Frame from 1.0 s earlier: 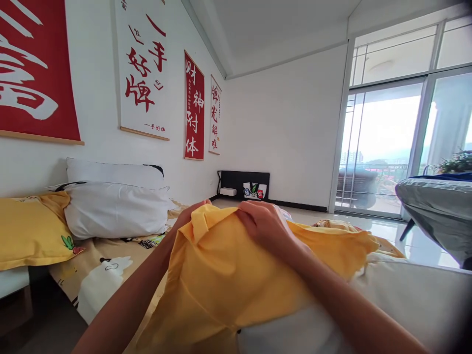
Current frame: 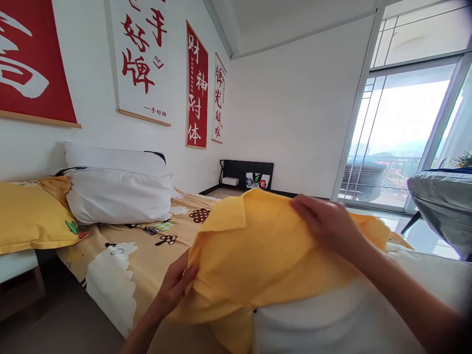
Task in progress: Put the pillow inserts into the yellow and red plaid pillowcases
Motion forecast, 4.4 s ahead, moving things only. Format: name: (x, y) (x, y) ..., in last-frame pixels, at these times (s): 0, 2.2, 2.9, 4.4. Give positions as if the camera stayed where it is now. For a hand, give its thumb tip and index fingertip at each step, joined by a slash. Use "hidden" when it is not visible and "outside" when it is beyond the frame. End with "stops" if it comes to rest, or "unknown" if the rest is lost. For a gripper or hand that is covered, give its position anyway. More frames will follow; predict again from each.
yellow pillowcase: (258, 251) (229, 227) (212, 260) (218, 265)
white pillow insert: (347, 310) (334, 307) (326, 289) (339, 287)
left hand: (195, 261)/(201, 266) (206, 186)/(201, 185) (258, 292)/(243, 289) (290, 300)/(272, 299)
right hand: (286, 209)/(289, 221) (372, 221)/(378, 232) (318, 292)/(310, 267) (358, 308)/(330, 285)

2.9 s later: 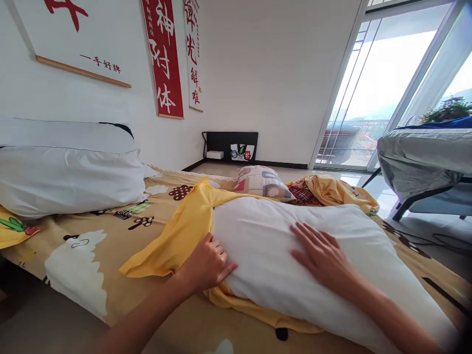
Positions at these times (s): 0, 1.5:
white pillow insert: (302, 256) (317, 255)
left hand: (235, 265)/(219, 264) (266, 271)/(248, 273)
right hand: (293, 255)/(288, 232) (330, 266)/(306, 248)

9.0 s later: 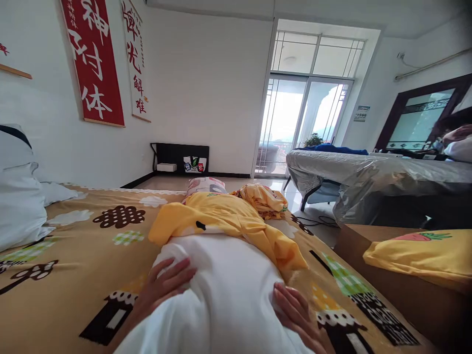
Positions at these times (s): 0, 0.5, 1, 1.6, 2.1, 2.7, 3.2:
white pillow insert: hidden (225, 291) (227, 296) (232, 294) (231, 286) (235, 288) (233, 284)

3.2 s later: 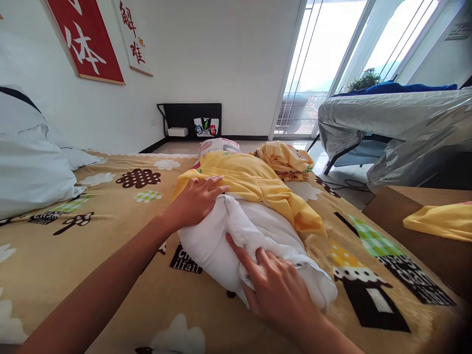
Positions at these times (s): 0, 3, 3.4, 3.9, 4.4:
yellow pillowcase: (243, 180) (217, 192) (208, 198) (244, 188) (256, 179)
white pillow insert: (247, 241) (254, 254) (260, 249) (300, 271) (316, 269)
left hand: (214, 199)/(227, 190) (208, 204)/(208, 202) (182, 225)/(184, 220) (265, 222)/(257, 216) (256, 206)/(263, 206)

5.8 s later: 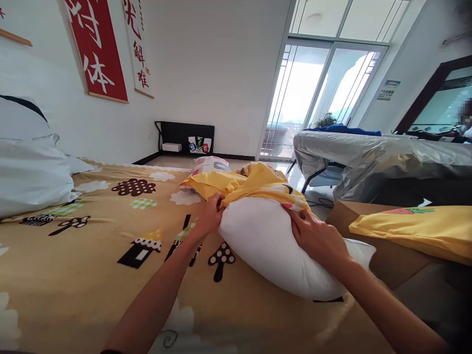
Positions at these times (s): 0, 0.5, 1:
yellow pillowcase: (243, 187) (260, 187) (251, 192)
white pillow insert: (277, 244) (300, 256) (288, 249)
left hand: (226, 207)/(225, 204) (276, 213)/(279, 221) (219, 215)/(220, 215)
right hand: (291, 220)/(286, 209) (311, 228)/(309, 220) (313, 226)/(310, 229)

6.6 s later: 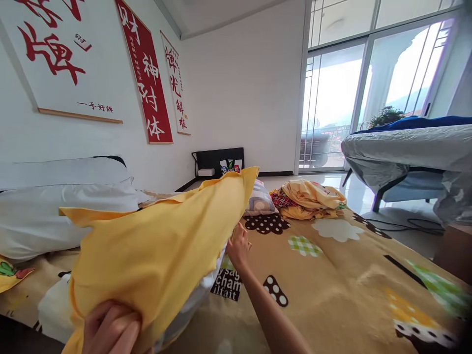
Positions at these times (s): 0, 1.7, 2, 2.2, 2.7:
yellow pillowcase: (155, 256) (270, 288) (265, 258) (262, 245) (278, 281)
white pillow insert: (184, 305) (269, 274) (263, 250) (261, 238) (272, 265)
right hand: (232, 236)/(239, 225) (374, 206)/(375, 213) unknown

